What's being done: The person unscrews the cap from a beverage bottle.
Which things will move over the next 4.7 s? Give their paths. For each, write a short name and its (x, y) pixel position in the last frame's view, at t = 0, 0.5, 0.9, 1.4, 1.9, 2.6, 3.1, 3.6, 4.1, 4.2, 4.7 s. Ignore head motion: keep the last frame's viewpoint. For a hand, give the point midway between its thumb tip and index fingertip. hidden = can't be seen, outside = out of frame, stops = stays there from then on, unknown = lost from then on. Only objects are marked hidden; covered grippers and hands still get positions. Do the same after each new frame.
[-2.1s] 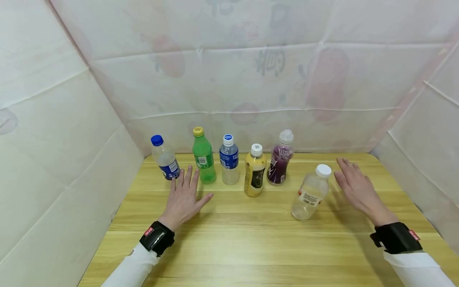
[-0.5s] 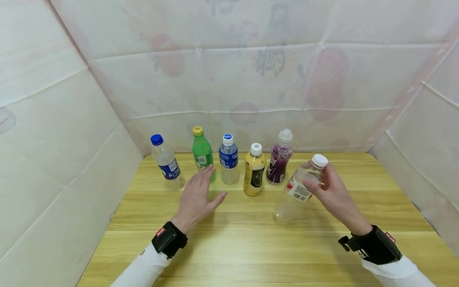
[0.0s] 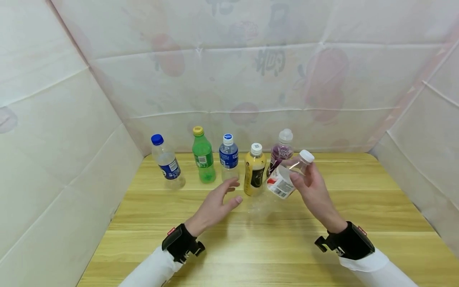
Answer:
clear bottle with white and red label: (278, 187) (266, 186) (263, 186) (254, 188) (251, 194) (251, 196) stops
white bottle cap: (306, 156) (294, 157) (292, 158) (283, 169) (279, 177) (277, 181) stops
left hand: (237, 188) (252, 191) (256, 193) (244, 197) (239, 202) (247, 201) (252, 197) (254, 201) stops
right hand: (289, 167) (280, 163) (276, 167) (287, 168) (277, 174) (273, 180) (268, 181) (270, 173) (267, 180) stops

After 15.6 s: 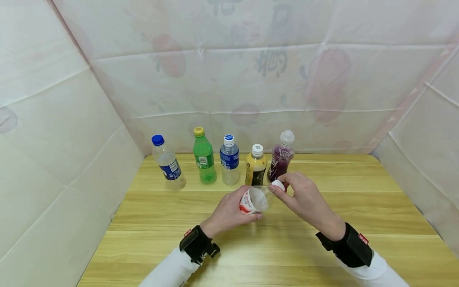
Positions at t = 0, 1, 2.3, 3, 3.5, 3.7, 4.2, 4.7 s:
clear bottle with white and red label: (252, 201) (250, 201) (251, 201) (248, 200) (244, 197) stops
white bottle cap: (278, 186) (275, 187) (277, 187) (282, 185) (287, 195) (287, 198) (285, 208) (285, 212)
left hand: (256, 204) (255, 205) (254, 205) (252, 204) (247, 200) stops
right hand: (271, 189) (269, 187) (270, 187) (279, 186) (283, 198) (284, 201) (283, 211) (283, 217)

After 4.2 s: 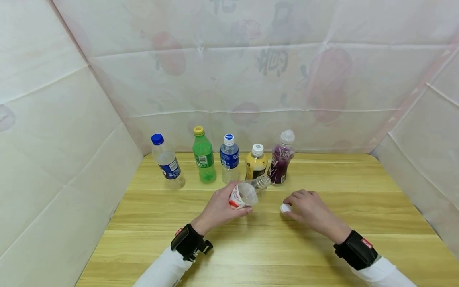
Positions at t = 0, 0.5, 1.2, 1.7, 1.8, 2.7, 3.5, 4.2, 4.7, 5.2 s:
clear bottle with white and red label: (243, 196) (243, 196) (247, 196) (257, 197) (257, 197) (260, 198) (296, 188) (328, 171) (333, 163) (333, 161)
left hand: (245, 199) (246, 199) (250, 199) (260, 201) (260, 201) (260, 200) (243, 193) (232, 192) (227, 192) (225, 193)
right hand: (283, 211) (283, 216) (279, 197) (272, 188) (271, 188) (264, 194) (304, 177) (336, 158) (339, 150) (343, 148)

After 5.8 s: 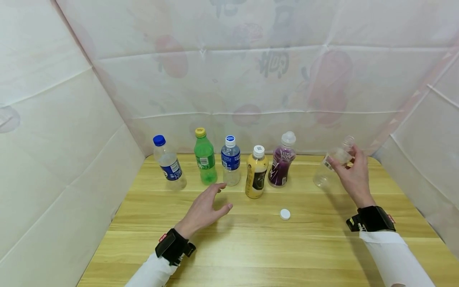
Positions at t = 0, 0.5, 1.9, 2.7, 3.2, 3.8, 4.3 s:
left hand: (225, 196) (225, 196) (225, 194) (228, 194) (227, 195) (230, 191) (244, 188)
right hand: (342, 151) (348, 152) (276, 164) (258, 159) (255, 161) (269, 165) (271, 170)

